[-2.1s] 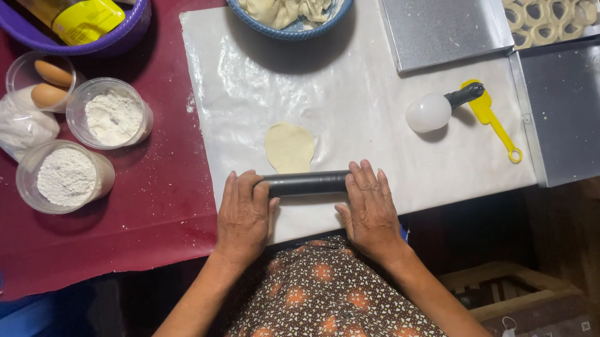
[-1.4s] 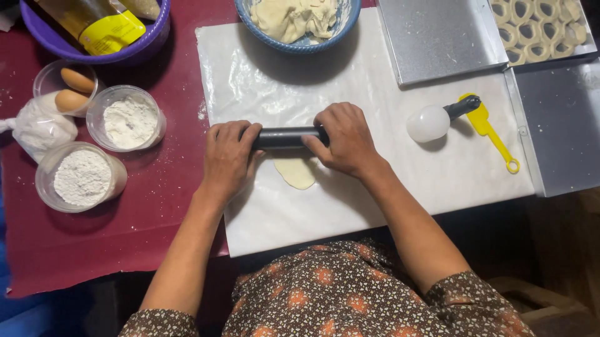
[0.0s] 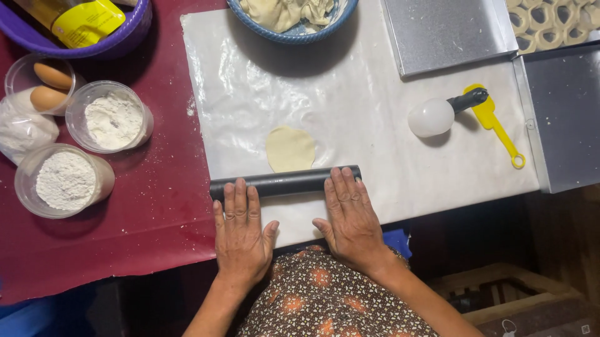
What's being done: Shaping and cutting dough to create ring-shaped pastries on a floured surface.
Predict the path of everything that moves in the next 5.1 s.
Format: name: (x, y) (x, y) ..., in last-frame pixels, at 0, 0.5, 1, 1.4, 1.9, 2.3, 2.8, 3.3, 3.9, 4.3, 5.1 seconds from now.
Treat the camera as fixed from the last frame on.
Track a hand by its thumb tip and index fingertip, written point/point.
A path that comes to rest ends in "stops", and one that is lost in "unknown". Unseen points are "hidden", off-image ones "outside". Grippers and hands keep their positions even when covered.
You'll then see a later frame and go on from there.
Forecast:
black rolling pin: (285, 183) (287, 141) (287, 112) (287, 95) (288, 80) (189, 108) (173, 124) (179, 121) (176, 132) stops
translucent white plastic cup: (431, 118) (431, 118) (431, 118) (431, 118) (431, 118) (433, 108) (435, 97) (426, 100) (313, 122) (291, 138) (286, 139)
left hand: (277, 222)/(250, 187) (274, 145)/(249, 108) (270, 95)/(252, 83) (283, 106)/(262, 86) (274, 116)/(253, 97) (203, 146)/(177, 130) (189, 149)/(161, 138) (200, 149)/(163, 134) (234, 126)/(218, 99) (256, 101)/(244, 76) (258, 100)/(243, 77)
right hand: (316, 221)/(329, 180) (303, 144)/(324, 103) (301, 85)/(314, 62) (297, 53)/(308, 61) (326, 31)/(331, 30) (409, 89)/(414, 77) (414, 108)/(442, 87) (407, 109)/(439, 82) (318, 141)/(318, 98) (299, 159)/(287, 119) (308, 149)/(288, 115)

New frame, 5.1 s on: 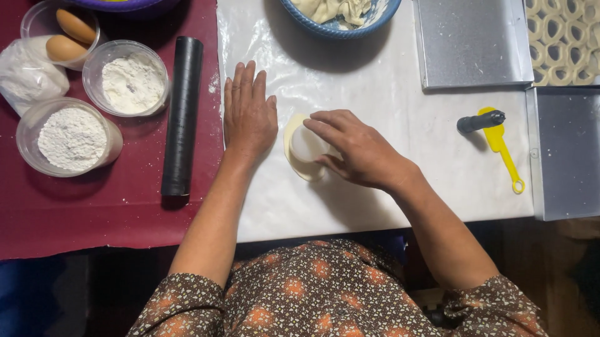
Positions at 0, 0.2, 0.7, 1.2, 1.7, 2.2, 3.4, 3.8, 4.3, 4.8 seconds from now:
right hand: (320, 157)/(307, 119) (317, 164)/(292, 129) (315, 163)/(293, 129) (297, 165)/(307, 122) (324, 152)/(292, 139) (300, 167)/(305, 123) (309, 169)/(306, 124) (326, 157)/(293, 135) (328, 155)/(289, 144) (313, 170)/(296, 129)

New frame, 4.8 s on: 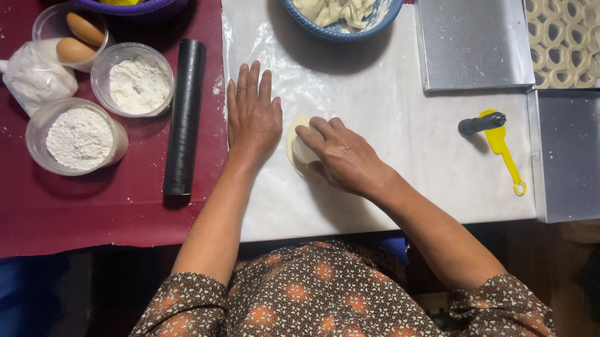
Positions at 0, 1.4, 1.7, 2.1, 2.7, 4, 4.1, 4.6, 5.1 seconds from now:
translucent white plastic cup: (304, 148) (422, 144) stops
small black tube cutter: (482, 124) (491, 119) (488, 121) (487, 99) (307, 142) (300, 148) stops
right hand: (316, 169)/(300, 128) (467, 132)/(490, 109) (486, 121)/(503, 103) (485, 109)/(499, 89) (320, 149)/(311, 127) (317, 151)/(305, 130) (318, 151)/(305, 130) (313, 151)/(312, 133) (315, 150)/(304, 134)

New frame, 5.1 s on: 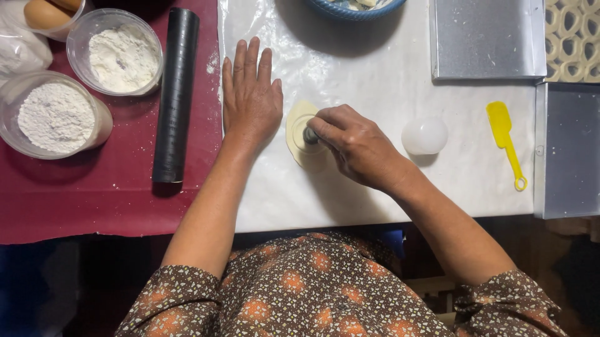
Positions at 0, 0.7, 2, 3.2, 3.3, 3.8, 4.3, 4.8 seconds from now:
small black tube cutter: (311, 135) (312, 134) (317, 132) (496, 116) stops
left hand: (278, 83)/(266, 50) (277, 84)/(265, 51) (278, 84)/(267, 53) (301, 110)/(299, 108) (301, 109)/(298, 107) (298, 105)/(298, 102) (301, 120)/(302, 113) (306, 174)/(306, 165)
right hand: (321, 137)/(312, 120) (324, 140)/(308, 117) (330, 139)/(313, 116) (498, 112)/(495, 94) (424, 103)/(418, 94) (313, 111)/(311, 104) (327, 114)/(326, 104) (333, 172)/(336, 163)

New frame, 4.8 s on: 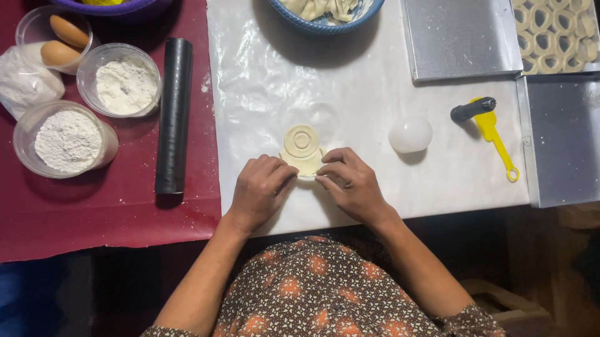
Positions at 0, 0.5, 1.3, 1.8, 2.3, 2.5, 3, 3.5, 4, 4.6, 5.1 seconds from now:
dough trimming scrap: (303, 168) (299, 168) (300, 175) (298, 175) (295, 174) (294, 176) (295, 174) (287, 175) hidden hidden (241, 160)
left hand: (294, 181)/(293, 173) (294, 176)/(285, 151) (301, 190)/(293, 163) (289, 186)/(286, 179) (280, 185)/(280, 177) (283, 186)/(282, 177) (286, 186)/(287, 168) (281, 183)/(289, 162) (255, 171)/(272, 143) (280, 149)/(284, 123) (295, 138)/(294, 131)
right hand: (320, 177)/(321, 169) (317, 166)/(322, 160) (310, 151)/(307, 145) (300, 146)/(302, 142) (304, 144)/(306, 143) (304, 146)/(304, 144) (304, 166)/(302, 160) (296, 176)/(291, 168) (310, 154)/(303, 145) (313, 137)/(309, 125) (309, 137)/(307, 126)

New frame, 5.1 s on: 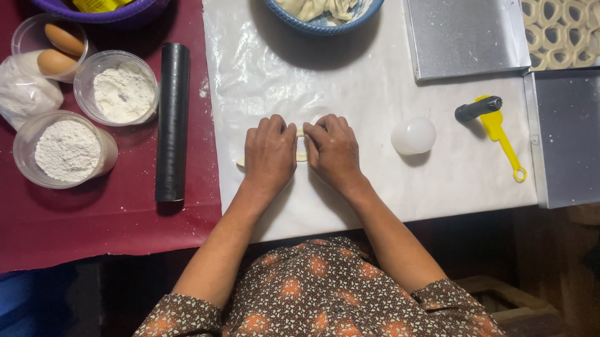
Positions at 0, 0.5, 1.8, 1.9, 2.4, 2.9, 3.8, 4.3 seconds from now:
right hand: (308, 137)/(305, 127) (304, 135)/(305, 131) (309, 138)/(309, 129) (309, 138)/(308, 132) (310, 138)/(312, 134) (314, 138)/(315, 135) (318, 149)/(317, 139) (317, 145)/(316, 141)

